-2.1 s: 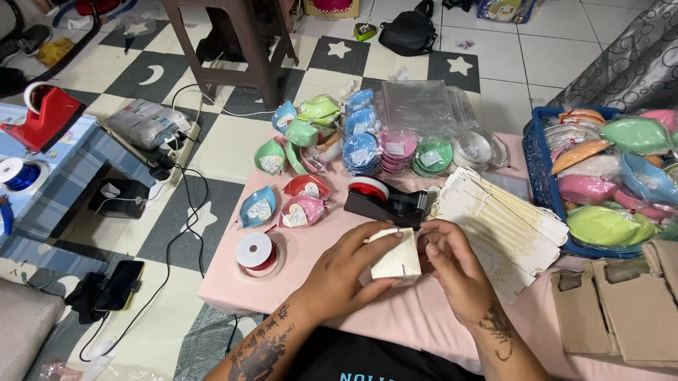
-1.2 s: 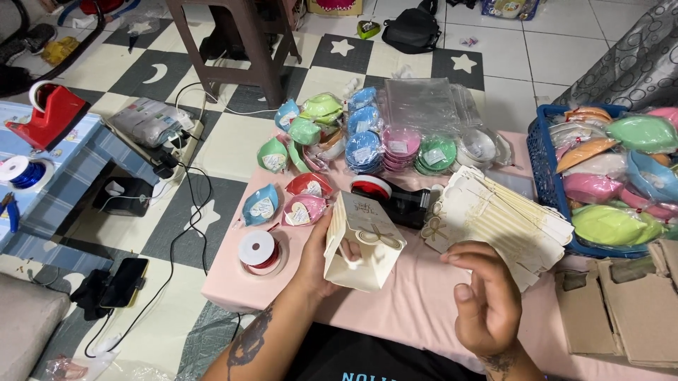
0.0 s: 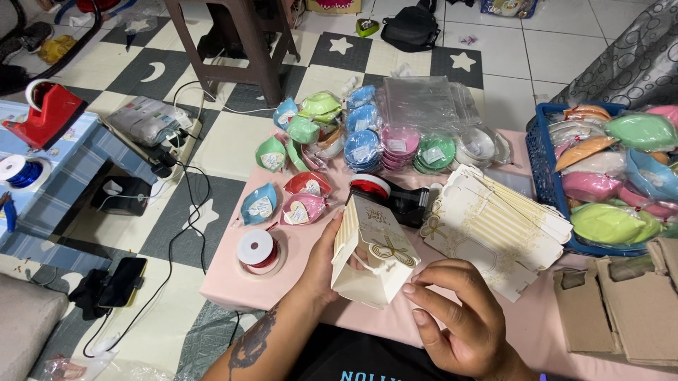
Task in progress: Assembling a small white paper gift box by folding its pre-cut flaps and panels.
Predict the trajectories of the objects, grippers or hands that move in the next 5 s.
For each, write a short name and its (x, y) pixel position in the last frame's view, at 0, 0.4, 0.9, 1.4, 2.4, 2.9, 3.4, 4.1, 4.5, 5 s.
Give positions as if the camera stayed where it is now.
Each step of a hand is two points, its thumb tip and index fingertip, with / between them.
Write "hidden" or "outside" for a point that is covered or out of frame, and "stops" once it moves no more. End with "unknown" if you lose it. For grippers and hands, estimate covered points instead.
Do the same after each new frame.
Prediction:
white and gold paper gift box: (373, 250) (377, 252) (381, 249) (385, 255) (386, 256) (387, 256) (387, 256) (388, 257) (390, 254) (382, 252)
left hand: (342, 213)/(368, 227) (345, 214)/(369, 230) (351, 221)/(374, 224) (349, 221)/(383, 232) (351, 221)/(383, 232) (351, 221)/(379, 241) (348, 219)/(384, 227) (353, 221)/(384, 230) (349, 221)/(380, 218) (348, 220)/(377, 232)
right hand: (421, 309)/(410, 287) (416, 302)/(403, 278) (415, 295)/(413, 273) (420, 298)/(418, 278) (420, 298)/(417, 280) (421, 297)/(416, 281) (427, 298)/(418, 278) (426, 300)/(417, 282) (439, 291)/(428, 263) (437, 313)/(420, 275)

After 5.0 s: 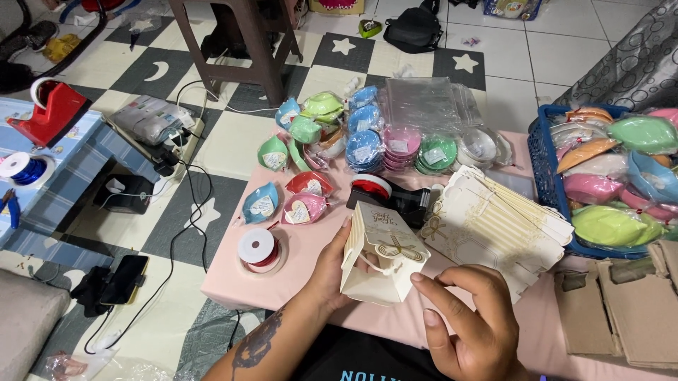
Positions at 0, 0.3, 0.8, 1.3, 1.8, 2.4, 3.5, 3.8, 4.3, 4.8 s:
white and gold paper gift box: (382, 252) (381, 252) (387, 230) (383, 241) (381, 236) (416, 250) (421, 237) (407, 241) (408, 239) (408, 235)
left hand: (348, 220)/(378, 232) (348, 220)/(375, 238) (346, 241)/(331, 215) (397, 280)/(379, 264) (401, 289)/(390, 272) (412, 319)/(403, 314) (394, 277)/(408, 240) (392, 257)/(402, 229) (396, 255)/(405, 230) (376, 269)/(400, 235)
right hand: (436, 313)/(420, 275) (433, 312)/(416, 276) (454, 270)/(436, 251) (436, 301)/(434, 277) (415, 296)/(406, 276) (406, 318)/(448, 219) (415, 291)/(428, 235) (414, 293)/(425, 225) (415, 279)/(419, 240) (404, 292)/(409, 253)

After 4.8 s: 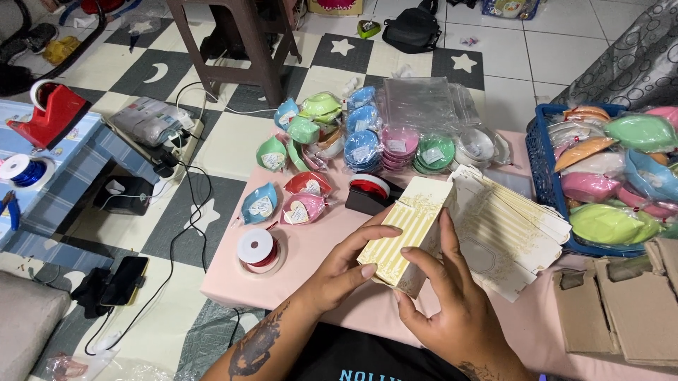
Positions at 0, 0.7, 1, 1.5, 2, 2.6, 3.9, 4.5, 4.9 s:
white and gold paper gift box: (407, 234) (409, 232) (400, 228) (394, 242) (392, 255) (392, 271) (390, 279) stops
left hand: (374, 268)/(398, 234) (375, 283)/(398, 239) (369, 254)/(393, 220) (365, 260)/(395, 224) (381, 248)/(390, 225) (396, 287)/(390, 243) (378, 274)/(391, 253) stops
right hand: (402, 291)/(407, 252) (401, 300)/(416, 261) (413, 281)/(397, 264) (401, 293)/(407, 275) (402, 289)/(413, 267) (408, 289)/(418, 272) (415, 283)/(410, 275) (406, 288)/(406, 280) (405, 286)/(398, 278)

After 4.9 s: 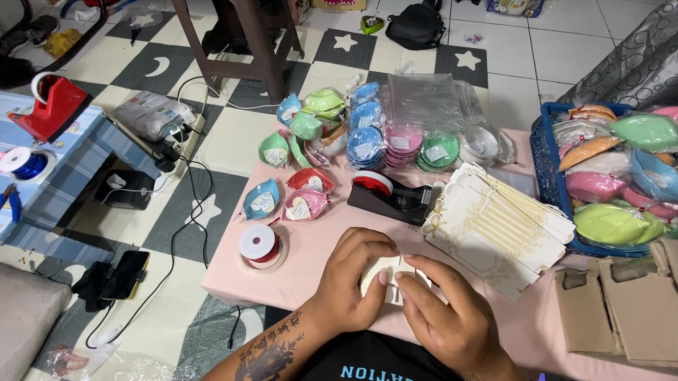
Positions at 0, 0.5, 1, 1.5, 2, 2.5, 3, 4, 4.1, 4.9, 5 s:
white and gold paper gift box: (393, 276) (395, 274) (395, 274) (393, 265) (392, 267) (393, 266) (394, 261) (388, 266) stops
left hand: (386, 270)/(395, 255) (381, 262)/(397, 254) (413, 315)/(403, 255) (403, 291)/(401, 246) (401, 288)/(397, 240) (403, 292)/(397, 237) (404, 286)/(407, 250) (408, 293)/(393, 245) (407, 290)/(394, 245) (399, 287)/(390, 247) (399, 286)/(389, 247)
right hand: (408, 285)/(401, 276) (411, 287)/(412, 271) (422, 287)/(423, 270) (425, 271)/(419, 260) (416, 272)/(416, 254) (421, 271)/(417, 255) (423, 269)/(426, 250) (419, 276)/(394, 264) (420, 273)/(396, 261) (421, 272)/(400, 258) (425, 271)/(401, 256)

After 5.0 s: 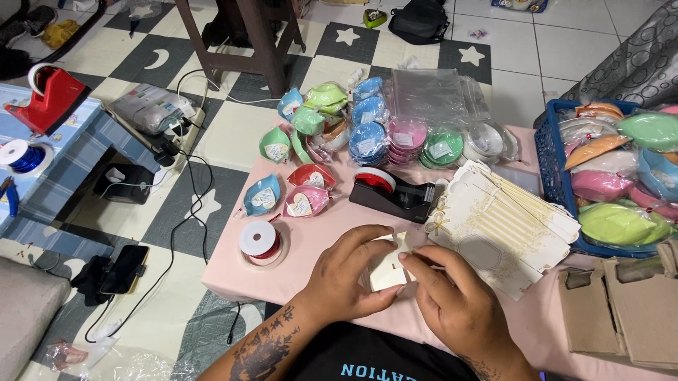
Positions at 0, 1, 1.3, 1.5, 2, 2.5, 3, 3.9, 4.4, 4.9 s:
left hand: (402, 286)/(393, 245) (395, 291)/(382, 251) (394, 291)/(382, 252) (395, 291)/(385, 254) (398, 294)/(382, 258) (393, 295)/(382, 259) (398, 299)/(387, 263) (397, 286)/(384, 255) stops
right hand: (429, 271)/(405, 255) (429, 272)/(403, 255) (429, 275)/(401, 260) (420, 274)/(394, 258) (412, 273)/(403, 262) (425, 271)/(414, 256) (420, 272)/(405, 255) (417, 277)/(401, 267) (417, 277)/(400, 268) (415, 277)/(405, 260)

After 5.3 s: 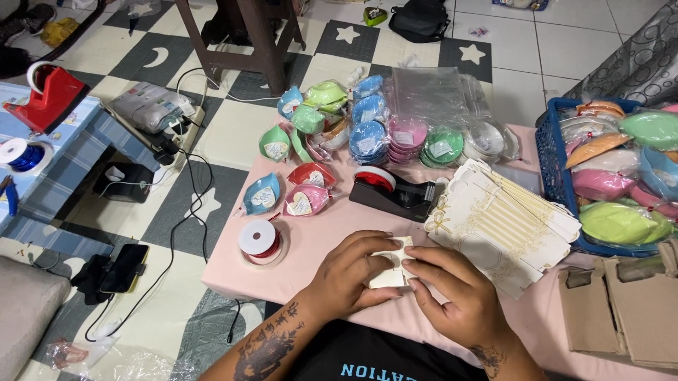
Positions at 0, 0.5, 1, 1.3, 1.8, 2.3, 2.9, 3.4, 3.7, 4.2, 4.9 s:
white and gold paper gift box: (391, 264) (388, 262) (389, 269) (399, 283) (400, 287) (399, 288) (401, 287) (401, 287) (404, 287) (368, 229) (367, 239)
left hand: (401, 297)/(392, 264) (397, 298)/(381, 252) (387, 299)/(384, 237) (389, 268)/(391, 221) (387, 268)/(389, 218) (389, 271)/(391, 239) (371, 260)/(378, 226) (365, 262)/(373, 225) (393, 289)/(397, 231) (326, 202)/(352, 199) (332, 207)/(363, 207)
right hand: (413, 276)/(405, 262) (409, 288)/(414, 255) (406, 295)/(413, 242) (411, 287)/(415, 238) (411, 293)/(415, 240) (412, 295)/(415, 241) (414, 297)/(417, 245) (413, 297)/(416, 245) (419, 293)/(420, 243) (485, 280)/(475, 254) (418, 308)/(393, 287)

